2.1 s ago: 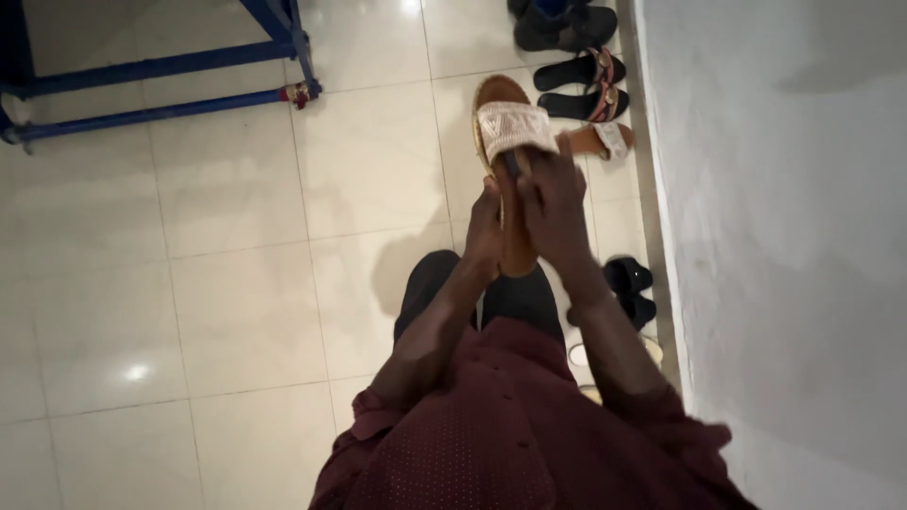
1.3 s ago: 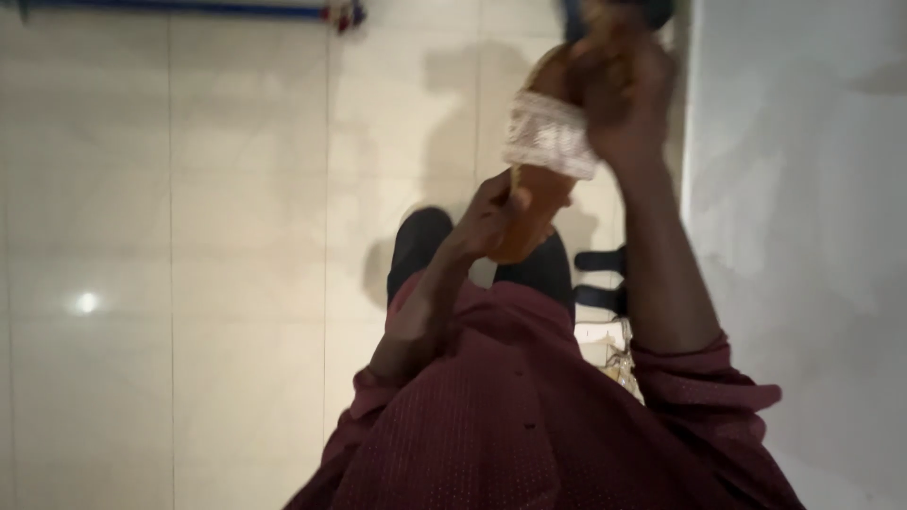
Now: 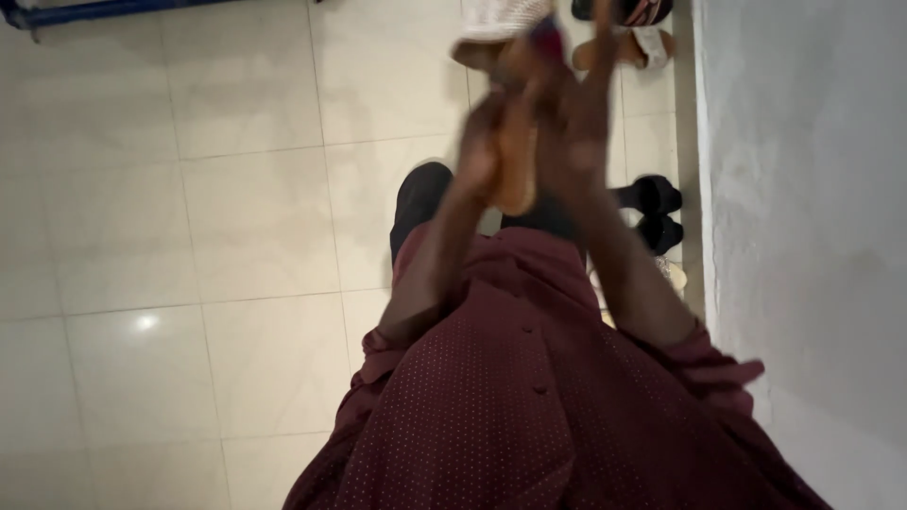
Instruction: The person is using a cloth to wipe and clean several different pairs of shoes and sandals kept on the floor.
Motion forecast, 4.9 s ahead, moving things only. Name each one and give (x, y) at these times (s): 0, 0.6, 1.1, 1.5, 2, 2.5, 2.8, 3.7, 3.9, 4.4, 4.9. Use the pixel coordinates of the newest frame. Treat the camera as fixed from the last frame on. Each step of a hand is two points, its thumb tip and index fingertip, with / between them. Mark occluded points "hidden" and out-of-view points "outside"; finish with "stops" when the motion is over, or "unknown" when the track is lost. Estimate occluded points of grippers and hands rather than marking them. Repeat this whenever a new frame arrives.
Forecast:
tan sandal with white rhinestone strap: (510, 78) (462, 59) (465, 50) (456, 57) (442, 80) (598, 119) (640, 152) (620, 179) (634, 152) (648, 151) (642, 149)
multicolored patterned cloth: (539, 50) (514, 119) (480, 49) (480, 139) (490, 211) (578, 211) (594, 170) (567, 185) (587, 163) (604, 147) (601, 136)
left hand: (491, 87)/(529, 89) (446, 60)/(472, 52) (472, 79)/(485, 63) (429, 90)/(485, 85) (427, 103)/(473, 100) (582, 127)/(592, 138) (608, 148)/(597, 135) (598, 125)/(595, 112) (541, 114)/(540, 98) (519, 106)/(500, 57) (585, 88)/(577, 57)
right hand: (529, 87)/(554, 24) (520, 157)/(508, 150) (489, 75)/(484, 44) (486, 160)/(479, 140) (497, 216)/(488, 204) (575, 192)/(564, 196) (603, 165)/(596, 165) (579, 184)/(578, 179) (600, 161)/(593, 159) (613, 132)/(609, 137) (606, 124)/(604, 134)

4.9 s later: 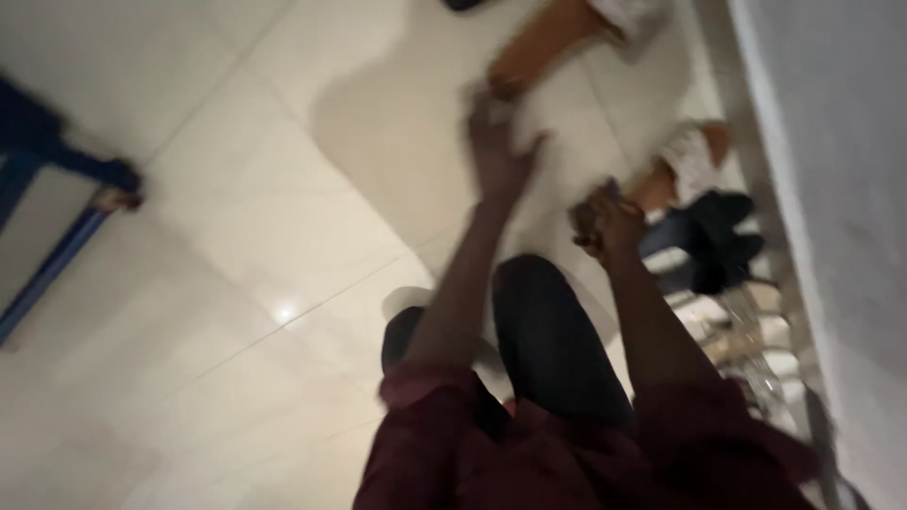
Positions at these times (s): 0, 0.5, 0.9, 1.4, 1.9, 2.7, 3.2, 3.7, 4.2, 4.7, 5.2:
tan sandal with white rhinestone strap: (570, 28) (603, 22) (505, 195) (464, 191) (368, 231) (260, 497) outside outside outside outside outside
multicolored patterned cloth: (592, 215) (597, 220) (596, 218) (602, 222) (601, 230) outside outside outside outside outside outside
left hand: (540, 138)/(504, 99) (548, 97)/(543, 50) (510, 260)/(481, 228) (498, 248)/(462, 229) (375, 344)/(433, 239) outside outside outside outside outside outside
right hand: (594, 190)/(596, 207) (600, 193)/(601, 209) (599, 192)/(602, 204) (607, 190)/(610, 203) (610, 193)/(599, 203) outside outside outside outside outside outside

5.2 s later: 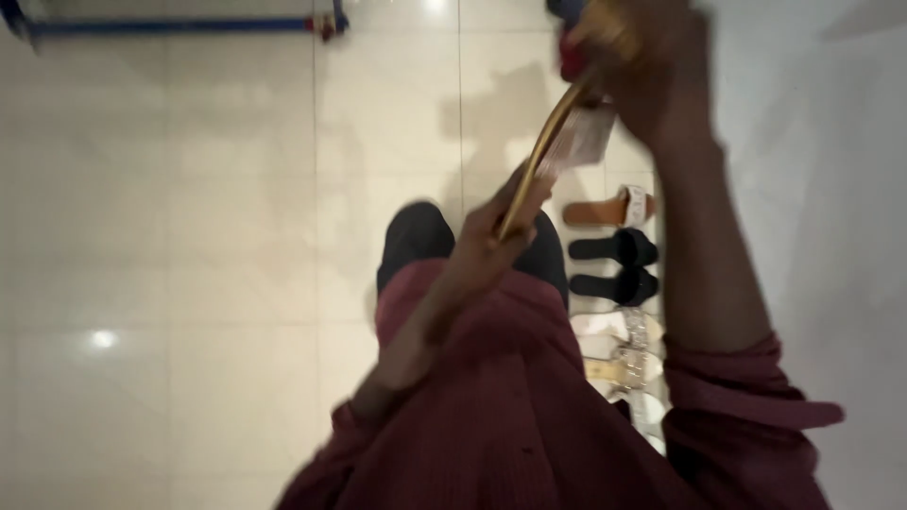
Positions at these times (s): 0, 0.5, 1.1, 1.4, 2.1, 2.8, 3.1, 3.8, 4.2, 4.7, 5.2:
tan sandal with white rhinestone strap: (556, 142) (541, 101) (485, 118) (428, 114) outside outside outside outside outside outside outside
multicolored patterned cloth: (592, 40) (488, 150) (463, 203) (458, 189) (519, 46) outside outside outside outside outside outside
left hand: (529, 222)/(524, 159) (510, 218)/(507, 198) (466, 190)/(469, 161) (409, 170)/(446, 149) outside outside outside outside outside outside outside
right hand: (585, 54)/(579, 48) (476, 168)/(475, 166) (476, 217)/(483, 177) (451, 213)/(442, 179) (535, 43)/(532, 34) outside outside outside outside outside outside

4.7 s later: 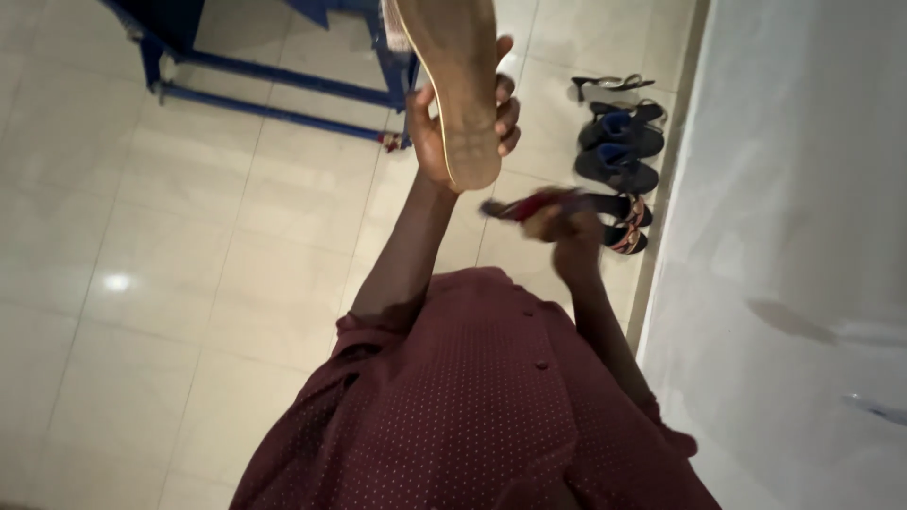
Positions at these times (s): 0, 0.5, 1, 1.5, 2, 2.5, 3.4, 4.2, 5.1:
tan sandal with white rhinestone strap: (459, 71) (498, 101) (504, 102) (519, 103) (596, 143) (590, 297) (560, 316) (584, 312) (592, 316)
multicolored patterned cloth: (546, 211) (600, 182) (609, 173) (626, 196) (596, 210) (569, 319) (557, 316) (580, 321) (567, 292)
left hand: (427, 90)/(510, 42) (463, 108)/(544, 87) (474, 115)/(548, 104) (481, 118)/(552, 115) (571, 176)/(585, 168) (589, 295)/(595, 261) (542, 316)/(548, 294) (559, 308)/(559, 292) unknown
right hand: (550, 205)/(536, 211) (621, 182)/(617, 165) (627, 183)/(630, 154) (670, 176)/(683, 163) (602, 200)/(608, 192) (588, 297)/(580, 298) (585, 318)/(576, 314) (586, 311)/(608, 308) (560, 295)/(577, 280)

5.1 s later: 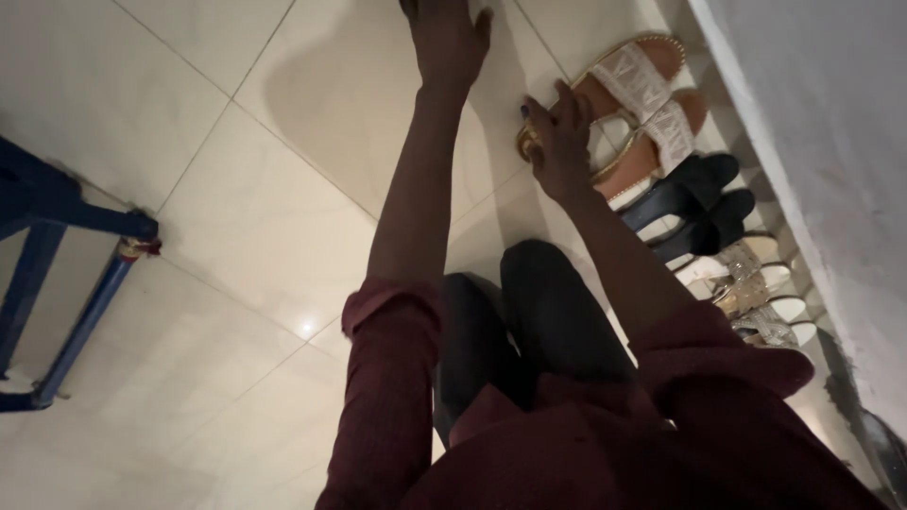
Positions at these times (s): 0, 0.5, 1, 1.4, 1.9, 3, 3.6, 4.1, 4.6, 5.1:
black slide with striped strap and gold emblem: hidden (563, 24) (512, 47) (464, 210) (412, 375) (438, 487) (432, 414) (328, 431) (174, 499) outside
multicolored patterned cloth: (533, 135) (541, 130) (537, 130) (556, 139) outside outside outside outside outside hidden
right hand: (528, 146)/(527, 100) (532, 140)/(536, 99) (535, 139)/(524, 106) (569, 110)/(562, 87) outside outside outside outside outside unknown

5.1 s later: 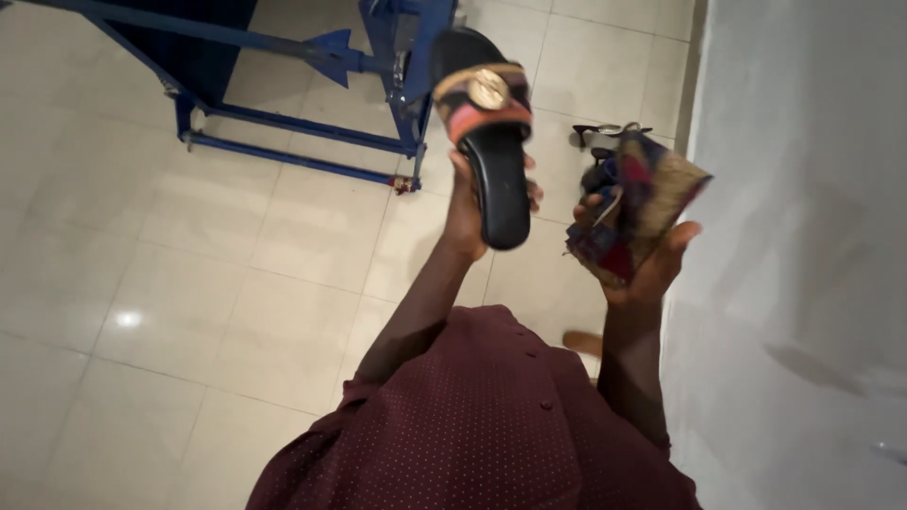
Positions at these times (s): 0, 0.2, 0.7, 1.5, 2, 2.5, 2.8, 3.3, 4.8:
black slide with striped strap and gold emblem: (489, 135) (516, 161) (493, 150) (448, 153) (466, 144) (508, 159) (544, 196) (555, 188) (543, 172)
multicolored patterned cloth: (638, 210) (624, 190) (585, 189) (547, 193) (537, 205) (533, 224) (571, 212) (590, 214) (543, 223)
left hand: (446, 154)/(516, 144) (498, 184)/(530, 173) (502, 187)/(513, 168) (470, 190)/(479, 164) (503, 195)/(492, 168) (487, 187)/(526, 183) (526, 212)/(555, 210) (559, 234)/(549, 178) (526, 191)/(543, 178)
right hand: (682, 221)/(616, 189) (655, 203)/(616, 169) (603, 187)/(606, 163) (563, 203)/(572, 172) (556, 227)/(584, 163) (548, 226)/(564, 194) (559, 211)/(598, 190) (572, 207)/(578, 192) (560, 210)/(557, 196)

